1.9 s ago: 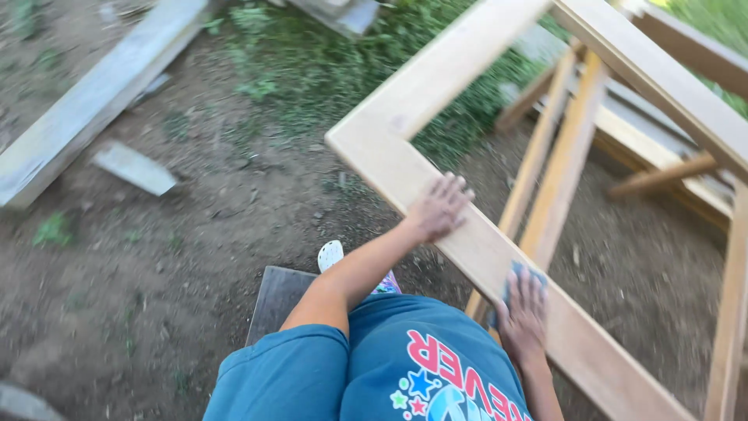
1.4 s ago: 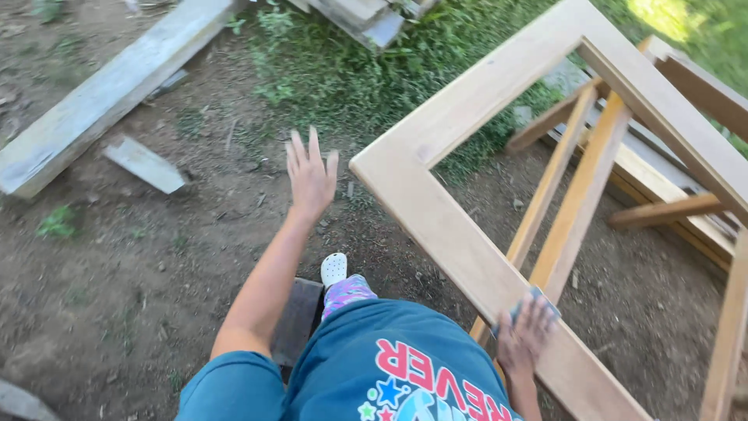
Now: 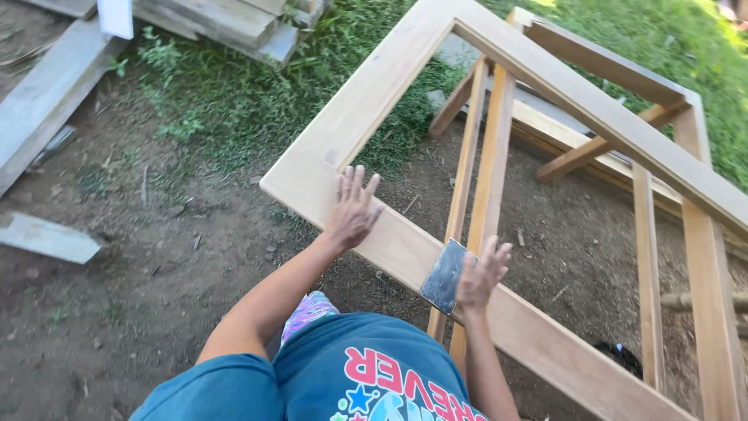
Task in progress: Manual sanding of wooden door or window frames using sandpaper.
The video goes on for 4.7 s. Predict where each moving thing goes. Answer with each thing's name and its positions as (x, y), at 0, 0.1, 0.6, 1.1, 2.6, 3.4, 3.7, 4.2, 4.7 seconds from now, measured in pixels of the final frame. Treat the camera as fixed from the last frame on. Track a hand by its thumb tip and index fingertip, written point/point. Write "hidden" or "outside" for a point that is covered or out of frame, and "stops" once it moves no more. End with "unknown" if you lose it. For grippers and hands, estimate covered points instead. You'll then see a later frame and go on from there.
folded blue-gray sandpaper: (448, 277) (451, 273) (358, 217) (299, 173) (320, 214) (296, 182) (374, 237) (343, 218) (296, 140)
left hand: (382, 206)/(374, 174) (343, 208)/(331, 180) (214, 346)/(217, 352) (201, 298)/(202, 300) (230, 375)/(233, 382) (230, 371)/(232, 377) (229, 372)/(228, 381) (229, 373)/(227, 377) (221, 337)/(217, 340)
right hand: (470, 252)/(499, 239) (430, 254)/(461, 235) (339, 245)/(336, 206) (272, 181)/(266, 146) (318, 240)/(298, 214) (282, 206)/(266, 176) (371, 268)/(356, 237) (333, 249)/(321, 218) (272, 161)/(269, 131)

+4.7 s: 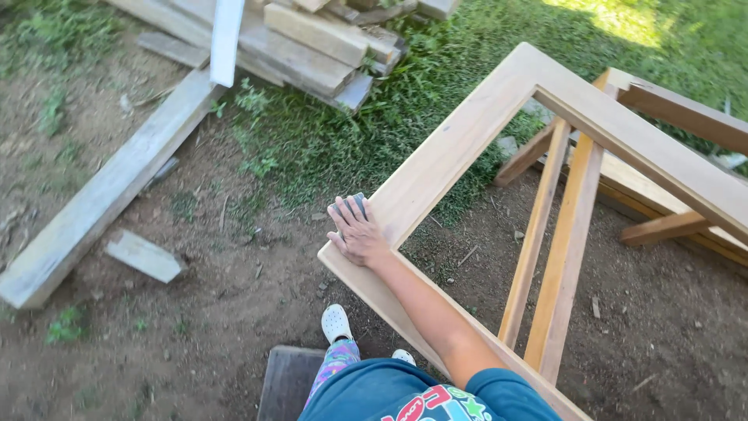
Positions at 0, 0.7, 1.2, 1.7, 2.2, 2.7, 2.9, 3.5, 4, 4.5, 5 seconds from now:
folded blue-gray sandpaper: (354, 215) (430, 293) outside outside (563, 399) outside outside (545, 390) outside outside (528, 389)
left hand: (263, 389)/(259, 390) (290, 314)/(287, 310) (358, 247)/(343, 230) (379, 250)/(359, 230) (378, 247)/(359, 226) (377, 249)/(356, 229) (379, 249)/(360, 229) (374, 245)/(357, 224) (374, 247)/(357, 229) stops
right hand: (329, 235)/(330, 205) (400, 314)/(416, 280) outside outside (521, 390)/(564, 376) outside outside (505, 391)/(540, 370) outside (569, 420)/(606, 410) (497, 394)/(517, 363)

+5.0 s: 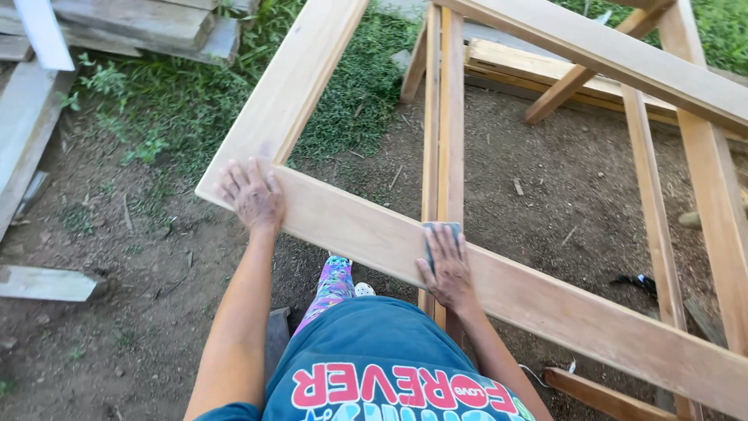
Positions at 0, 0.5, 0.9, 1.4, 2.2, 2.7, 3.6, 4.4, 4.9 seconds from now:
folded blue-gray sandpaper: (443, 248) (479, 267) (422, 247) (511, 266) (493, 237) (468, 230) (342, 183) (361, 192) (479, 237)
right hand: (419, 263)/(429, 230) (460, 268)/(487, 244) (407, 256)/(423, 220) (496, 264)/(526, 239) (483, 250)/(472, 218) (458, 241)/(448, 218) (338, 188)/(333, 171) (357, 197)/(349, 182) (476, 247)/(465, 229)

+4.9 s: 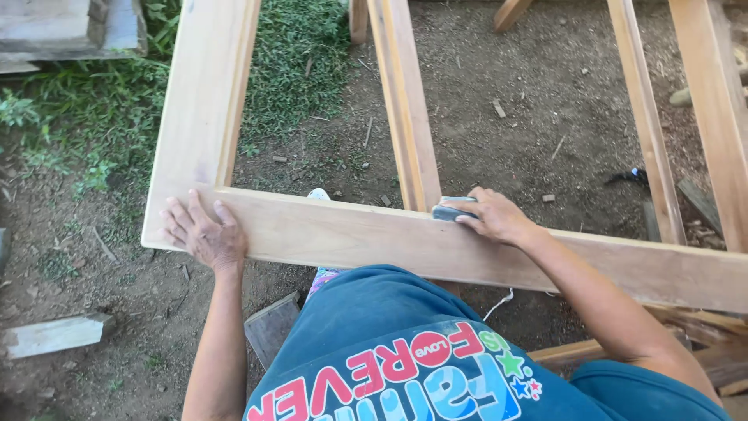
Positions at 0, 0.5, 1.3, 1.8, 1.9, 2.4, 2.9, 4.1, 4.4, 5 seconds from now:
folded blue-gray sandpaper: (459, 210) (570, 224) (439, 204) (316, 187) (294, 184) (254, 183) (409, 209) (521, 214) (514, 214) (535, 214)
right hand: (458, 222)/(444, 204) (563, 234)/(549, 218) (433, 217)/(420, 201) (311, 201)/(297, 183) (288, 198)/(274, 180) (253, 197)/(235, 181) (396, 222)/(386, 206) (517, 218)/(502, 205) (511, 217)/(493, 205) (530, 224)/(514, 209)

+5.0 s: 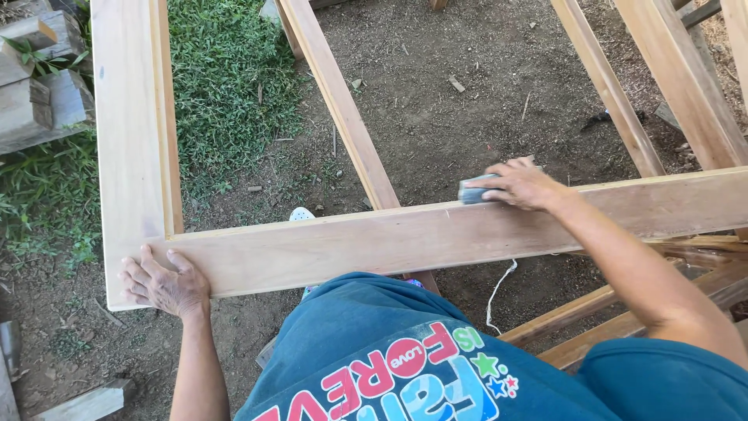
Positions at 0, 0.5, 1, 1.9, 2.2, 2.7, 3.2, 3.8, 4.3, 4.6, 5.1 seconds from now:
folded blue-gray sandpaper: (489, 187) (503, 186) (542, 180) (494, 188) (431, 194) (519, 186) (469, 126) (716, 135) (534, 222) (548, 215) (485, 222)
right hand: (486, 198)/(468, 187) (493, 199)/(476, 186) (532, 190)/(516, 175) (483, 198)/(469, 187) (425, 206)/(410, 193) (513, 196)/(499, 181) (456, 142)/(479, 105) (704, 172)/(711, 167) (526, 234)/(521, 216) (544, 224)/(549, 200) (498, 213)/(499, 189)

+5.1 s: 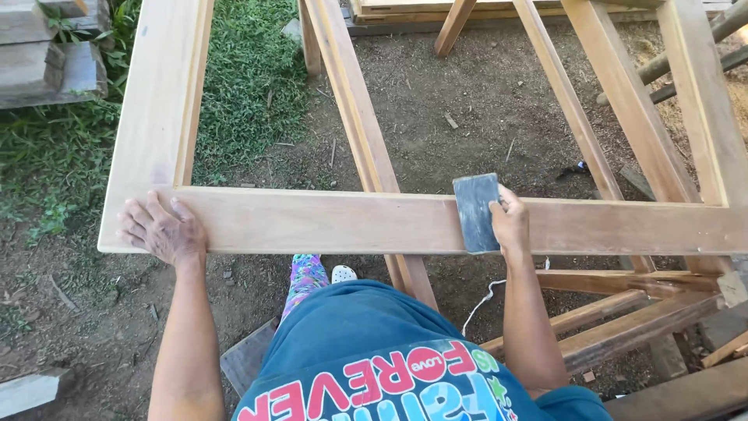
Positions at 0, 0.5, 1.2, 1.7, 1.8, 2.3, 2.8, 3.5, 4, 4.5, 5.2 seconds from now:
folded blue-gray sandpaper: (479, 213) (479, 218) (318, 214) (547, 216) (571, 221) (408, 222) (576, 218) (431, 225) (403, 218) (343, 222) (217, 212)
left hand: (177, 201)/(153, 193) (176, 200)/(155, 193) (174, 199)/(153, 193) (178, 200)/(154, 191) (180, 199)/(154, 192) (174, 203)/(152, 191) (176, 201)/(157, 193) (176, 203)/(157, 195) (315, 182)/(298, 158) (376, 228)/(369, 195) (239, 191)/(209, 169)
right hand: (492, 204)/(494, 183) (497, 191)/(514, 171) (283, 210)/(283, 172) (541, 186)/(561, 175) (567, 189)/(590, 183) (387, 202)/(378, 182) (558, 185)/(579, 174) (400, 210)/(409, 181) (413, 199)/(421, 171) (485, 201)/(508, 184) (524, 203)/(563, 202)

